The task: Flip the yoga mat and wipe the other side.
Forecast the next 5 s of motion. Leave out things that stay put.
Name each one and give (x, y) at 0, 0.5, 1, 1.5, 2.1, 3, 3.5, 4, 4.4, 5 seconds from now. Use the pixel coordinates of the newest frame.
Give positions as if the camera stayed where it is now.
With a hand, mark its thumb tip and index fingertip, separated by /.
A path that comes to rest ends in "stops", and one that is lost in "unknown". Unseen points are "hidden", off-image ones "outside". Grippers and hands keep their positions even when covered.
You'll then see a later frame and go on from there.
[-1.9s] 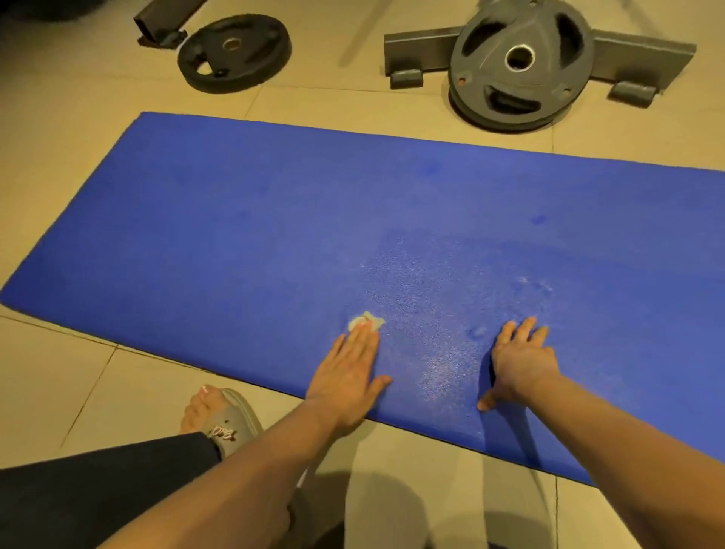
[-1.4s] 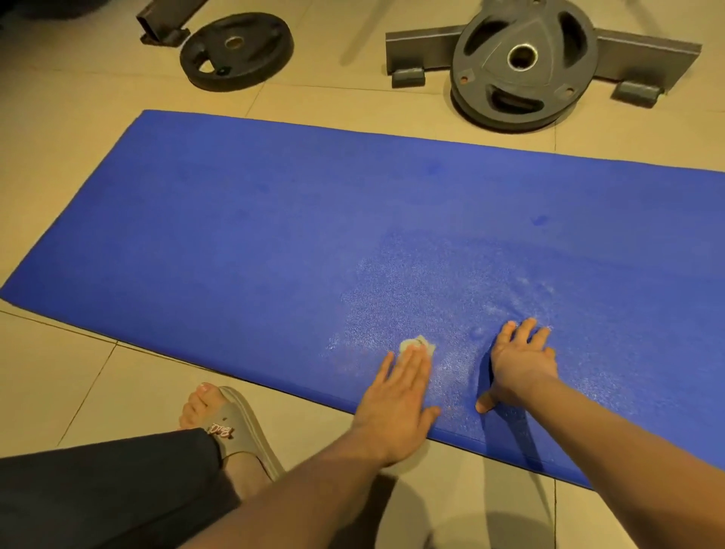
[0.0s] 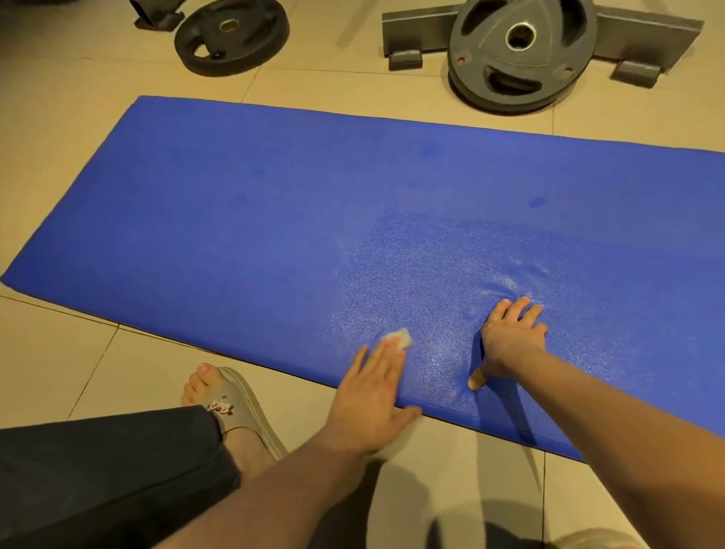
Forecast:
small crumpled white wet wipe: (398, 338) (439, 373) (394, 356) (364, 355) (374, 364) (407, 397) (382, 395) (345, 383) (387, 399) (297, 369)
left hand: (418, 403)/(401, 342) (468, 453)/(443, 374) (431, 431)/(400, 357) (405, 411)/(368, 352) (379, 380)/(380, 360) (411, 395)/(402, 396) (391, 395)/(386, 404) (355, 377)/(350, 389) (403, 393)/(391, 399) (306, 357)/(301, 373)
right hand: (463, 386)/(510, 298) (464, 385)/(511, 297) (463, 387)/(510, 297) (462, 388)/(510, 297) (463, 387)/(510, 297) (461, 388)/(509, 297) (463, 388)/(510, 297) (465, 387)/(509, 296) (447, 388)/(474, 322) (397, 410)/(417, 337)

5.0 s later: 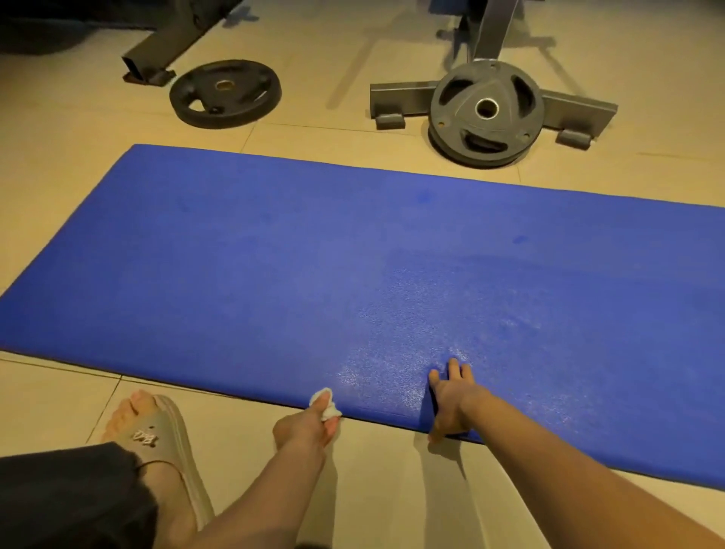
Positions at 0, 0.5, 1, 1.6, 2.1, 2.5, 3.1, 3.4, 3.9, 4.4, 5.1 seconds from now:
small crumpled white wet wipe: (325, 404) (325, 397) (322, 406) (297, 384) (361, 381) (360, 390) (247, 374) (338, 388) (331, 366) (262, 356) (271, 345)
left hand: (334, 391)/(328, 409) (330, 383)/(323, 397) (332, 397)/(321, 410) (285, 384)/(291, 395) (235, 354)/(236, 330) (223, 375)/(235, 311) (225, 374)/(237, 305) stops
right hand: (429, 435)/(435, 363) (419, 431)/(434, 364) (379, 411)/(410, 373) (291, 392)/(292, 389) (370, 394)/(371, 391) (370, 389)/(372, 392) (252, 379)/(252, 379) (338, 395)/(342, 393) (337, 376)/(339, 377) (266, 376)/(257, 365) (236, 381)/(266, 350)

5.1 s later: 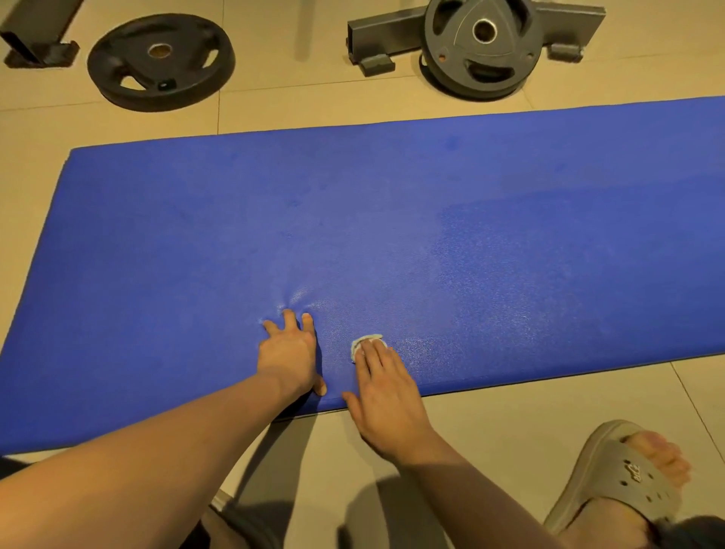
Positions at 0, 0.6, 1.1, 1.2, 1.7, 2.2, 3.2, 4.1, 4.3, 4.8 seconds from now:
small crumpled white wet wipe: (367, 344) (362, 334) (451, 313) (404, 315) (472, 296) (415, 288) (470, 269) (378, 272) (378, 267) (387, 260)
left hand: (326, 392)/(303, 313) (328, 391)/(303, 312) (327, 393)/(304, 315) (327, 392)/(303, 313) (326, 392)/(304, 315) (326, 391)/(304, 313) (315, 341)/(303, 263) (316, 345)/(305, 256) stops
right hand: (347, 393)/(363, 351) (329, 382)/(354, 339) (401, 337)/(444, 317) (355, 351)/(395, 318) (428, 324)/(464, 304) (388, 330)/(409, 297) (430, 286)/(460, 274) (343, 307)/(369, 279) (364, 305)/(371, 274) (351, 296)/(380, 267)

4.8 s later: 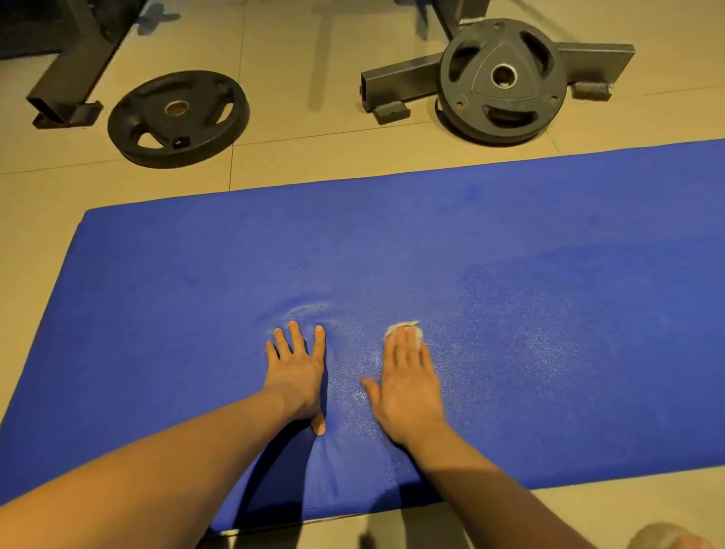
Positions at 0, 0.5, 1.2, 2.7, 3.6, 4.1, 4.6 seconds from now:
small crumpled white wet wipe: (403, 332) (479, 310) (475, 299) (392, 272) (349, 276) (339, 269) (374, 281)
left hand: (325, 430)/(312, 324) (326, 431)/(315, 322) (327, 430)/(315, 322) (328, 429)/(316, 318) (325, 428)/(316, 317) (354, 344)/(332, 305) (399, 316)/(382, 275)
right hand: (364, 375)/(395, 338) (431, 331)/(471, 318) (427, 325)/(466, 303) (363, 305)/(384, 275) (345, 296)/(345, 290) (414, 369)/(435, 291) (413, 371)/(434, 289)

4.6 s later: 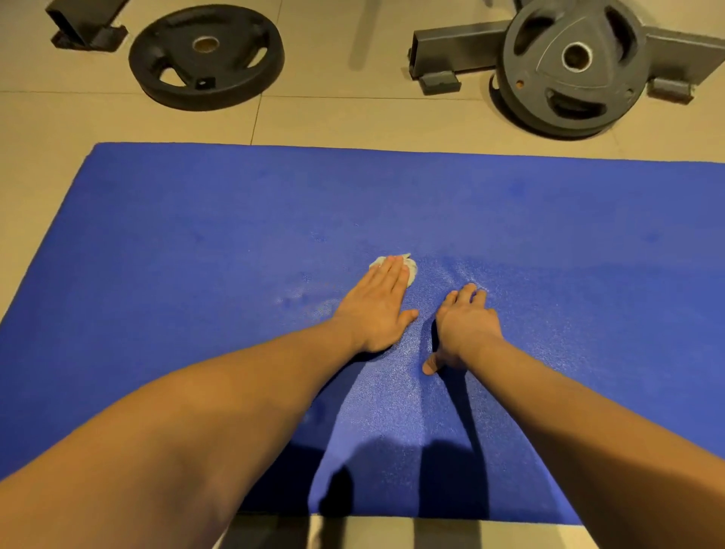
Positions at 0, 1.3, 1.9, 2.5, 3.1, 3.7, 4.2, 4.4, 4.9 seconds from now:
small crumpled white wet wipe: (394, 268) (370, 295) (351, 318) (304, 346) (262, 358) (261, 377) (331, 389) (252, 397) (308, 405)
left hand: (416, 311)/(403, 263) (405, 343)/(380, 289) (405, 373)/(363, 313) (365, 396)/(324, 337) (334, 401)/(279, 346) (337, 425)/(279, 367) (393, 465)/(348, 381) (331, 453)/(269, 386) (370, 479)/(322, 400)

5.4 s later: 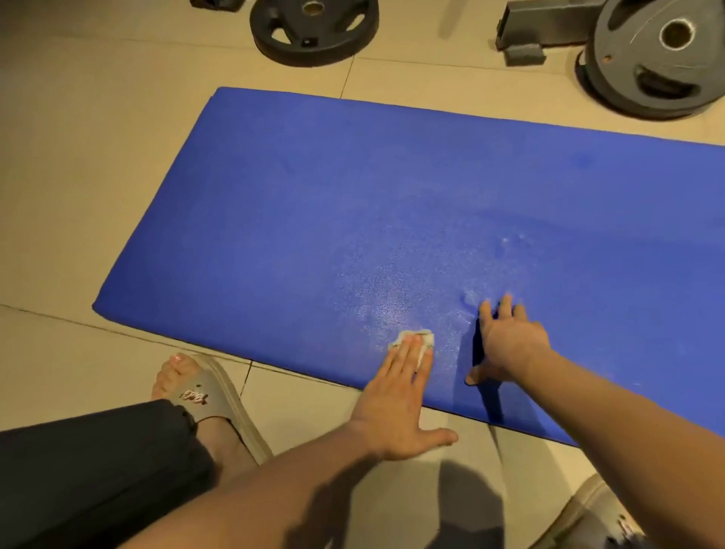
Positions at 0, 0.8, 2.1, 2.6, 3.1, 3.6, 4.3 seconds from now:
small crumpled white wet wipe: (413, 343) (354, 320) (400, 368) (395, 364) (411, 387) (389, 383) (400, 390)
left hand: (453, 430)/(428, 344) (398, 395)/(359, 322) (391, 410)/(399, 377) (393, 370)/(394, 363) (417, 385)/(407, 391) (388, 366)/(391, 385) (414, 394)/(411, 397)

